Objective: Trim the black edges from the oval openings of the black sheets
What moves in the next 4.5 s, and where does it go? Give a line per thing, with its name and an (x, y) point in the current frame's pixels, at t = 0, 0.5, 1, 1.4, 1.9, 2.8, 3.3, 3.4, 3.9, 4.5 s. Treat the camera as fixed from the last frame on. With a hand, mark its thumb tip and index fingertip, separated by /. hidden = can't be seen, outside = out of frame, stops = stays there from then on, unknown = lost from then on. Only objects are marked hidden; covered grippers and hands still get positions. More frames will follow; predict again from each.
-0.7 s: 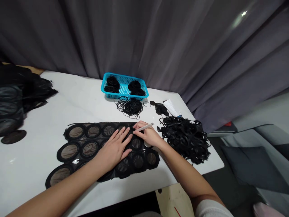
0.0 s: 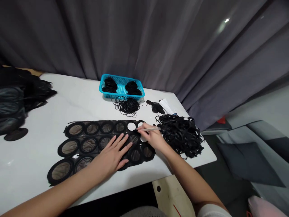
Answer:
white craft knife: (149, 129) (145, 136) (138, 148) (153, 143) (150, 154) (166, 149) (162, 151) (162, 151) (158, 158) (150, 148)
left hand: (128, 157)/(132, 143) (128, 161)/(135, 149) (127, 160)/(134, 149) (129, 178)/(137, 162) (129, 181)/(138, 165) (141, 175)/(148, 159) (140, 174)/(149, 161) (140, 174)/(149, 161) (139, 173)/(149, 161) (121, 183)/(130, 164)
right hand: (140, 130)/(140, 132) (133, 142)/(138, 145) (137, 139)/(136, 143) (145, 142)/(145, 145) (137, 161)/(142, 163) (155, 149)/(154, 152) (150, 156)/(152, 159) (150, 157)/(152, 160) (148, 159)/(147, 160) (139, 149)/(136, 152)

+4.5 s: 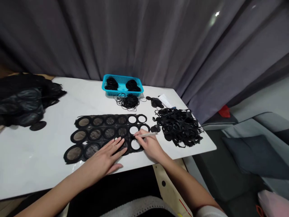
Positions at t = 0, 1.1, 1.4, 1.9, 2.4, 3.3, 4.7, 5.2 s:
white craft knife: (147, 135) (131, 148) (144, 130) (130, 128) (129, 130) (128, 115) (170, 111) (136, 114)
left hand: (123, 165)/(130, 149) (116, 170)/(125, 156) (116, 170)/(124, 157) (118, 153)/(121, 139) (117, 153)/(122, 140) (117, 139)/(120, 128) (116, 136)/(119, 125) (102, 142)/(105, 128)
right hand: (137, 136)/(135, 139) (121, 154)/(121, 157) (134, 131)/(132, 134) (121, 134)/(123, 136) (120, 136)/(121, 138) (119, 121)/(122, 123) (164, 113)/(166, 116) (126, 116)/(128, 117)

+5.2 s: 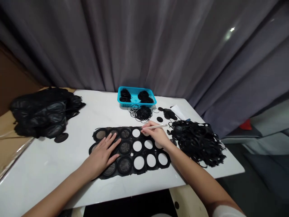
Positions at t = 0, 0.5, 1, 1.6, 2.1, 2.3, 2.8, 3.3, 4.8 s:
white craft knife: (154, 127) (132, 129) (132, 129) (138, 132) (134, 144) (134, 144) (145, 124) (121, 129) (106, 130)
thin black disc: (125, 147) (125, 147) (125, 147) (125, 147) (130, 138) (132, 135) (136, 127) hidden hidden
left hand: (119, 155)/(121, 140) (122, 154)/(124, 141) (122, 154)/(124, 141) (119, 161)/(123, 148) (119, 171)/(125, 157) (119, 172)/(125, 157) (120, 172)/(124, 157) (112, 159)/(113, 145) (101, 157)/(101, 146)
right hand: (144, 129)/(145, 130) (125, 135)/(126, 136) (124, 137)/(126, 138) (130, 134)/(131, 138) (124, 150)/(127, 152) (124, 151)/(128, 153) (136, 126)/(136, 130) (112, 137)/(114, 139) (97, 140)/(100, 141)

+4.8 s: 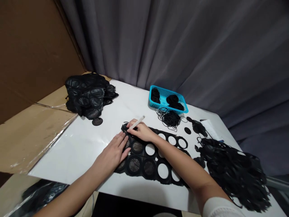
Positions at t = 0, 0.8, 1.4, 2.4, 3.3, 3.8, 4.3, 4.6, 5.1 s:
white craft knife: (137, 123) (154, 110) (135, 139) (149, 145) (154, 136) (150, 165) (148, 164) (143, 182) (160, 142)
left hand: (130, 148)/(129, 137) (128, 148)/(128, 137) (121, 164)/(124, 153) (127, 163)/(131, 150) (131, 165)/(135, 153) (129, 189)/(134, 174) (127, 189)/(134, 175) (127, 189)/(134, 175) (126, 191)/(132, 175)
right hand: (128, 130)/(130, 132) (143, 113)/(142, 115) (125, 146)/(127, 149) (142, 142)/(141, 146) (148, 135)/(145, 138) (139, 167)/(138, 171) (136, 170)/(138, 175) (136, 176)/(132, 177) (148, 143)/(144, 144)

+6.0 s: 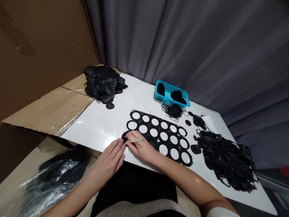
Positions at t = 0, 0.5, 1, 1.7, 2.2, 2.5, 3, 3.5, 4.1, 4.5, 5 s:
white craft knife: (135, 140) (171, 131) (165, 142) (155, 152) (238, 149) (256, 157) (200, 143) (193, 146) (200, 141) (198, 143) (189, 148)
thin black disc: (126, 138) (154, 131) hidden hidden hidden hidden hidden hidden hidden hidden hidden
thin black disc: (151, 145) (151, 145) (151, 144) (150, 143) (205, 138) hidden hidden hidden hidden hidden hidden
left hand: (123, 155)/(128, 144) (130, 152)/(132, 143) (142, 158)/(149, 150) (141, 157)/(149, 150) (143, 154)/(149, 147) (158, 136)/(160, 134) (175, 148)/(182, 141) (174, 147)/(182, 141) stops
right hand: (126, 143)/(124, 146) (160, 128)/(157, 130) (154, 145)/(156, 149) (152, 149)/(150, 150) (213, 136)/(211, 143) (235, 144)/(231, 146) (188, 139)/(189, 142) (185, 141)/(184, 143) (188, 139)/(190, 143) (188, 140)/(188, 143) (185, 142)/(182, 143)

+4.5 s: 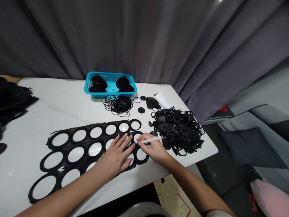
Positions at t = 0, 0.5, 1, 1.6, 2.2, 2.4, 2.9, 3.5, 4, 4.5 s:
white craft knife: (150, 140) (144, 150) (170, 119) (146, 123) (138, 141) (148, 120) (156, 114) (135, 126) (134, 128) (139, 112)
left hand: (130, 157)/(136, 145) (130, 154)/(135, 146) (131, 156)/(135, 146) (132, 144)/(133, 131) (131, 142)/(134, 132) (131, 142)/(134, 132) (122, 143)/(124, 133) (120, 147)/(122, 136) (120, 147)/(122, 136) (118, 149)/(121, 137)
right hand: (140, 142)/(141, 146) (138, 146)/(136, 148) (162, 116)/(161, 119) (136, 127)/(136, 129) (134, 133)/(132, 133) (147, 118)/(145, 120) (142, 113)/(148, 115) (124, 131)/(125, 133) (123, 133)/(123, 135) (136, 112)/(136, 115)

